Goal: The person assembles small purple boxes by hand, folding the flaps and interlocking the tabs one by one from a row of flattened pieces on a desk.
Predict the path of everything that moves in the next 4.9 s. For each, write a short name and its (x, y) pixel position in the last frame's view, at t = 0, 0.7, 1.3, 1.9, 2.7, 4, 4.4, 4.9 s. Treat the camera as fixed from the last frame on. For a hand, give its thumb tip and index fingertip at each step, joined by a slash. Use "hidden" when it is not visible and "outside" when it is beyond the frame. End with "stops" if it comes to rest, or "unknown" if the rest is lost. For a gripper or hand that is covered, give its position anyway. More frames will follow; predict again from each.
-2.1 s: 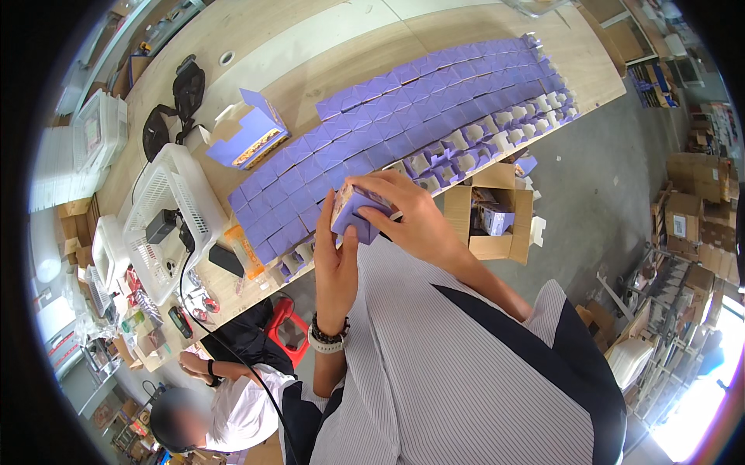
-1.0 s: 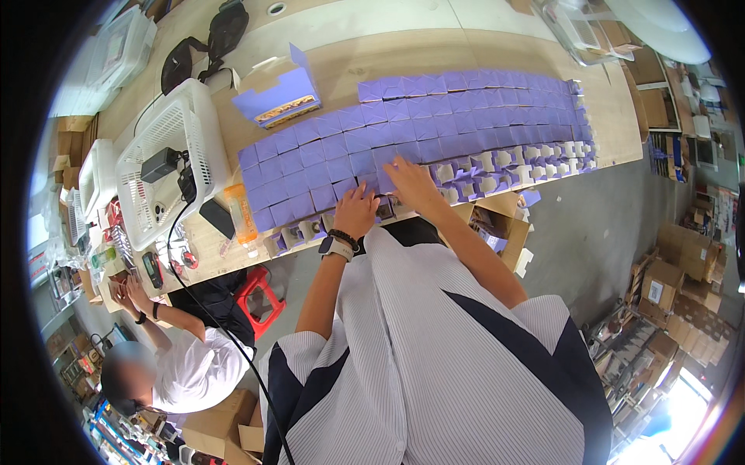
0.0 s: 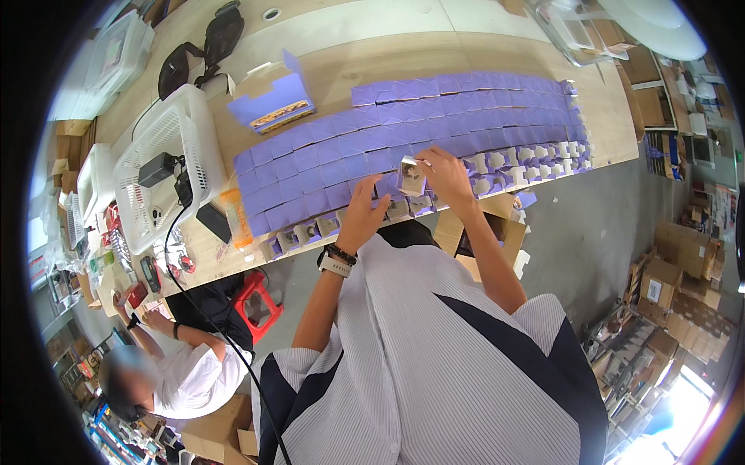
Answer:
small purple box: (411, 177) (397, 209) (388, 212) (412, 220) (407, 201) (408, 178) stops
left hand: (388, 197)/(381, 176) (369, 187)/(382, 165) (386, 209)/(372, 186) (383, 221)/(370, 182) (384, 221)/(366, 175) (363, 212)/(359, 196) (389, 200)/(386, 189) (388, 202)/(378, 189)
right hand: (418, 166)/(418, 162) (414, 211)/(406, 195) (395, 235)/(391, 205) (397, 222)/(403, 185) (395, 208)/(405, 168) (414, 189)/(407, 166) (414, 182)/(408, 168) (413, 181)/(408, 171)

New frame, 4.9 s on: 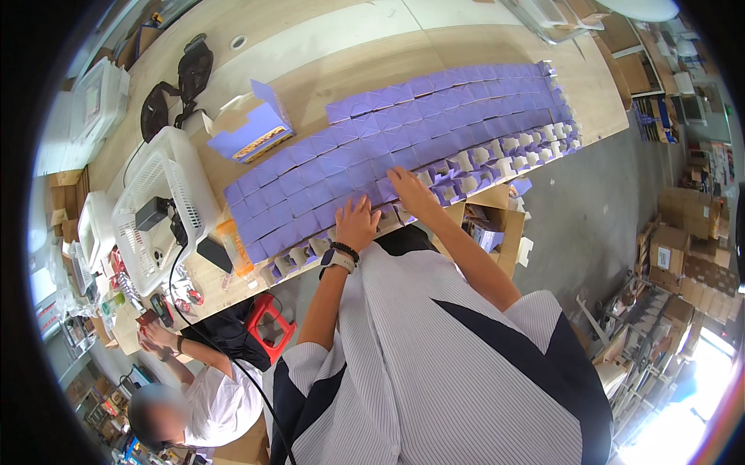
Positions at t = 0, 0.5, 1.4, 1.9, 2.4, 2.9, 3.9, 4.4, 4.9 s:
small purple box: hidden (416, 182) (403, 202) (388, 236) (369, 264) (368, 278) (456, 220) (414, 231) (389, 232)
left hand: (378, 214)/(367, 201) (378, 211)/(370, 197) (402, 210)/(394, 177) (387, 240)/(383, 201) (353, 255)/(362, 225) (365, 279)/(368, 237) (446, 216)/(441, 187) (402, 231)/(402, 196) (377, 237)/(376, 199)
right hand: (399, 190)/(393, 180) (424, 175)/(419, 167) (428, 205)/(414, 181) (398, 226)/(395, 206) (377, 280)/(377, 243) (374, 285)/(375, 252) (469, 234)/(457, 201) (420, 237)/(410, 204) (391, 232)/(392, 209)

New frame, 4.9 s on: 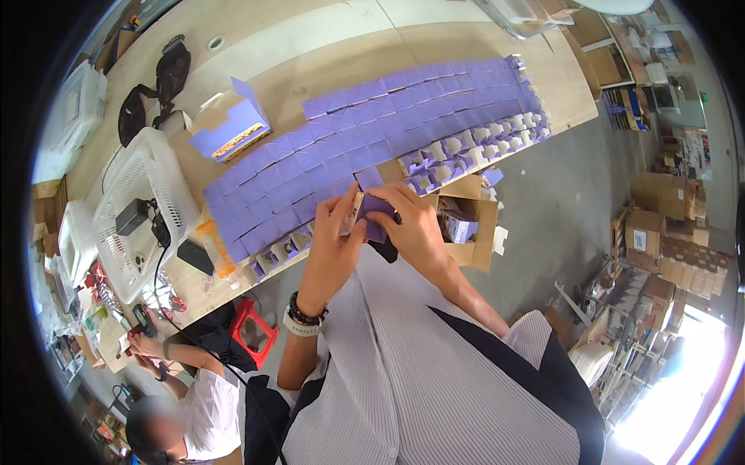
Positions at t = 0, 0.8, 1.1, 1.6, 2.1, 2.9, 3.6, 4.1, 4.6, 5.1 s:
small purple box: (371, 216) (370, 211) (365, 212) (365, 213) (362, 211) (352, 207) (349, 199) (344, 198) (327, 196) (342, 194)
left hand: (359, 222)/(357, 185) (357, 217)/(358, 173) (355, 208)/(355, 176) (350, 203)/(351, 175) (342, 205)/(341, 178) (333, 220)/(328, 179) (322, 209)/(318, 171) (317, 207)/(312, 168) (316, 212)/(295, 177) (311, 203)/(303, 167)
right hand: (373, 216)/(373, 193) (372, 210)/(370, 183) (373, 203)/(366, 180) (374, 197)/(366, 182) (370, 206)/(359, 184) (359, 216)/(349, 181) (355, 207)/(337, 171) (353, 206)/(338, 168) (341, 217)/(312, 179) (352, 207)/(325, 166)

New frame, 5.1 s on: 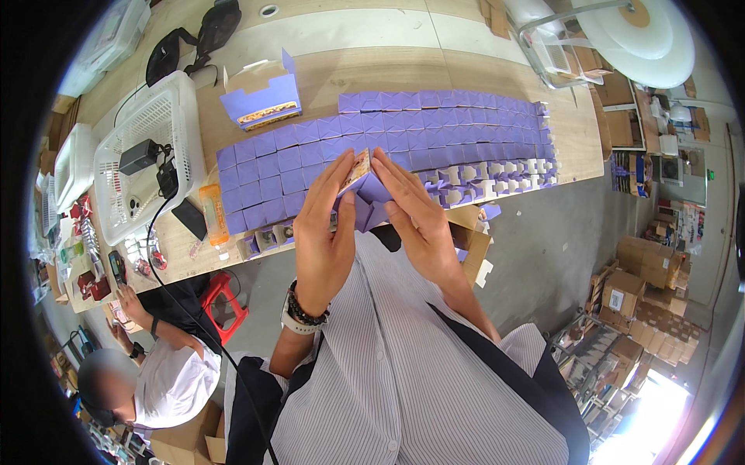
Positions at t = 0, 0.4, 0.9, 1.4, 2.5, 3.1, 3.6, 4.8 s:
small purple box: (365, 192) (379, 191) (375, 183) (376, 194) (404, 182) stops
small purple box: (430, 179) (430, 179) (430, 179) (430, 179) (430, 179) (431, 176) (429, 182) (397, 239)
left hand: (349, 192)/(352, 156) (354, 193)/(362, 158) (361, 205)/(363, 151) (376, 224)/(364, 158) (354, 224)/(354, 192) (374, 221)/(380, 196) (402, 189)/(398, 159) (375, 224)/(385, 200)
right hand: (386, 206)/(375, 161) (397, 197)/(392, 159) (385, 206)/(389, 164) (384, 230)/(383, 161) (422, 181)/(416, 169) (433, 178)/(429, 172) (429, 182)/(423, 169) (392, 230)/(409, 220)

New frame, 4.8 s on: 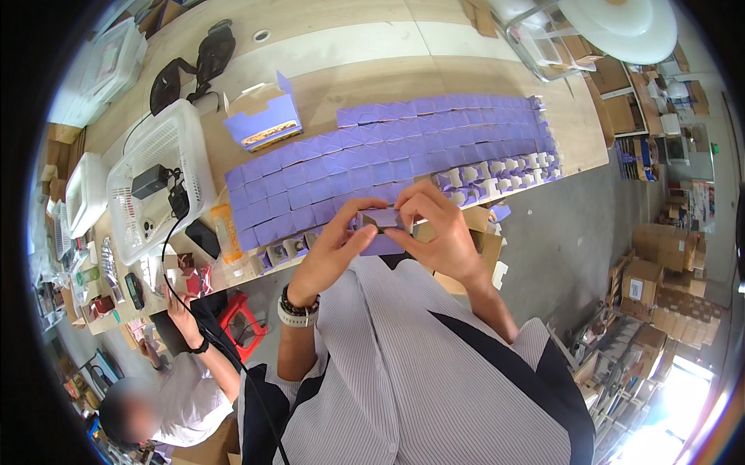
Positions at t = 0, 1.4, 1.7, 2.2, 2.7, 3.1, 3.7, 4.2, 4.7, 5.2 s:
left hand: (373, 226)/(382, 204) (373, 242)/(377, 194) (373, 236)/(371, 191) (372, 236)/(375, 189) (374, 235)/(376, 187) (380, 235)/(386, 196) (385, 234)/(388, 191) (398, 246)/(380, 183) (399, 255)/(387, 195) (395, 264)/(386, 197)
right hand: (391, 231)/(406, 219) (384, 248)/(381, 216) (382, 238)/(383, 212) (384, 238)/(384, 216) (385, 237)/(385, 215) (389, 234)/(387, 208) (393, 230)/(397, 203) (399, 220)/(400, 187) (402, 235)/(398, 222) (401, 246)/(401, 195)

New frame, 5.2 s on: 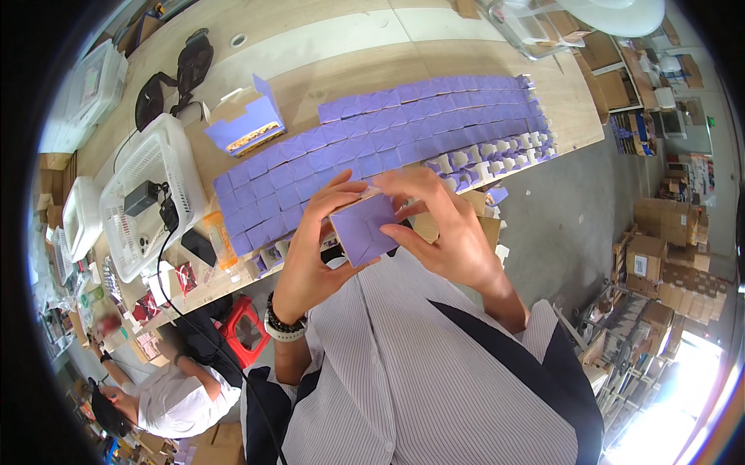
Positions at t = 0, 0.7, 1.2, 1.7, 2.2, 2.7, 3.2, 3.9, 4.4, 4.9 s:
small purple box: (365, 228) (420, 172) stops
small purple box: (438, 165) (438, 165) (438, 165) (437, 167) (418, 163) (373, 202) (361, 211) (341, 217) (339, 218) (343, 241)
left hand: (379, 259)/(361, 193) (374, 235)/(360, 191) (369, 224)/(354, 191) (377, 216)/(373, 186) (407, 196)/(393, 158) (350, 196)/(361, 182) (344, 216)/(351, 184) (343, 199)/(336, 191) (340, 217)/(338, 193) (340, 228)/(344, 191)
right hand: (382, 241)/(375, 189) (426, 183)/(418, 162) (434, 170)/(427, 157) (438, 163)/(435, 161) (433, 162)/(436, 161) (392, 210)/(382, 189) (371, 208)/(369, 181) (357, 216)/(344, 175) (363, 214)/(344, 189) (364, 230)/(347, 214)

